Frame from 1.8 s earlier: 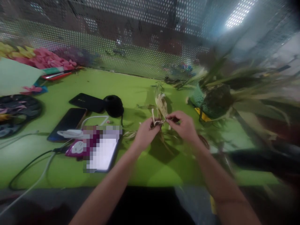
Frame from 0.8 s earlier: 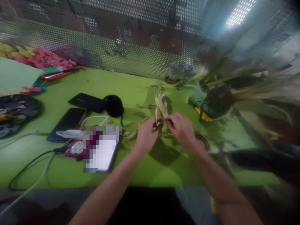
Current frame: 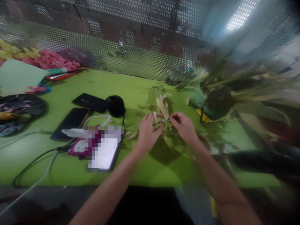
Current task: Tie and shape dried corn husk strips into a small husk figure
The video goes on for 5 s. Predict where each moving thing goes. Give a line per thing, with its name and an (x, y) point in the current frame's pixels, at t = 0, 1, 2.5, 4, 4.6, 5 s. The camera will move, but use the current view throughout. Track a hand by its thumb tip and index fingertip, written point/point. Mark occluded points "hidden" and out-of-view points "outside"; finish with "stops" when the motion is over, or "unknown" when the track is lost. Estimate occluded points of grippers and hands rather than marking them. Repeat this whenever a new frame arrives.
left hand: (163, 125)/(163, 118) (163, 122)/(162, 123) (161, 124)/(161, 128) (164, 124)/(165, 121) (163, 122)/(163, 120) (162, 122)/(162, 120)

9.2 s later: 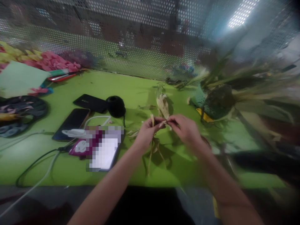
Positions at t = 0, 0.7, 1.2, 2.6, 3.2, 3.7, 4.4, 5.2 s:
right hand: (169, 123)/(168, 122) (168, 120)/(169, 119) (171, 121)/(171, 120) (169, 121)/(170, 119) (178, 116)/(179, 110) (170, 125)/(165, 125) (169, 124)/(169, 124) (171, 126)/(169, 125)

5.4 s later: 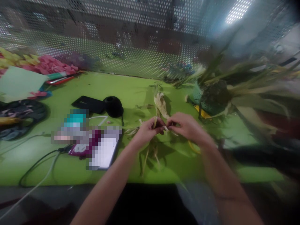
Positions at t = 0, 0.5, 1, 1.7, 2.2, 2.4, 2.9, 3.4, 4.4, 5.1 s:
dried corn husk figure: (163, 128) (164, 130) (163, 128) (162, 124) (162, 122) (161, 122) (159, 120) stops
left hand: (166, 128)/(163, 126) (165, 130)/(163, 128) (164, 126)/(162, 125) (160, 124)/(159, 124) (157, 120)/(160, 112) (161, 121)/(164, 119) (159, 119)/(159, 117) (159, 119)/(158, 118) stops
right hand: (168, 127)/(167, 128) (168, 129)/(169, 126) (166, 125)/(168, 122) (170, 116)/(168, 115) (169, 114)/(168, 113) (167, 116)/(165, 115) (165, 119)/(166, 115) (164, 118)/(163, 116) (163, 119)/(163, 118) (165, 126)/(163, 117)

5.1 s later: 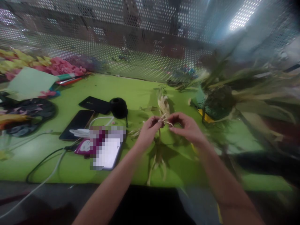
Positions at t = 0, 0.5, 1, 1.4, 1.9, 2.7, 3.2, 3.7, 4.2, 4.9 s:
left hand: (162, 121)/(163, 122) (167, 124)/(166, 124) (167, 126)/(168, 126) (168, 127)/(169, 127) (167, 125)/(168, 123) (162, 120)/(163, 120) (163, 121)/(164, 122) (163, 121)/(164, 121) (166, 124)/(167, 122) (164, 123)/(163, 121)
right hand: (170, 128)/(167, 120) (168, 123)/(166, 122) (167, 124)/(172, 116) (168, 123)/(171, 120) (170, 122)/(168, 122) (168, 124)/(169, 126) (169, 121)/(169, 119) (168, 122)/(169, 121) (170, 120)/(170, 121) (172, 118)/(174, 113)

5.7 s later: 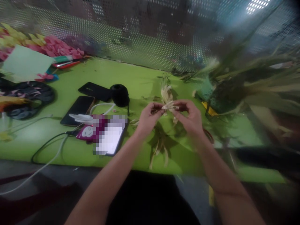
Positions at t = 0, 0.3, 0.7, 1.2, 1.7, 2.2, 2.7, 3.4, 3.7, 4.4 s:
dried corn husk figure: (166, 111) (165, 111) (164, 124) (170, 113) (170, 112) (163, 109) (165, 108) (170, 113) (167, 110) (169, 110)
left hand: (165, 111)/(164, 108) (159, 108)/(159, 105) (165, 113)/(169, 111) (166, 116)/(167, 117) (166, 114)/(167, 116) (160, 108)/(159, 111) (161, 108)/(159, 113) (170, 116)/(173, 120) (164, 110)/(164, 116) (166, 112)/(167, 118)
right hand: (172, 111)/(174, 105) (170, 114)/(172, 112) (167, 128)/(166, 128) (179, 108)/(173, 106) (175, 111)/(169, 109) (164, 119)/(159, 116) (173, 110)/(170, 111) (173, 111)/(173, 112) (169, 114)/(169, 112) (173, 109)/(172, 105)

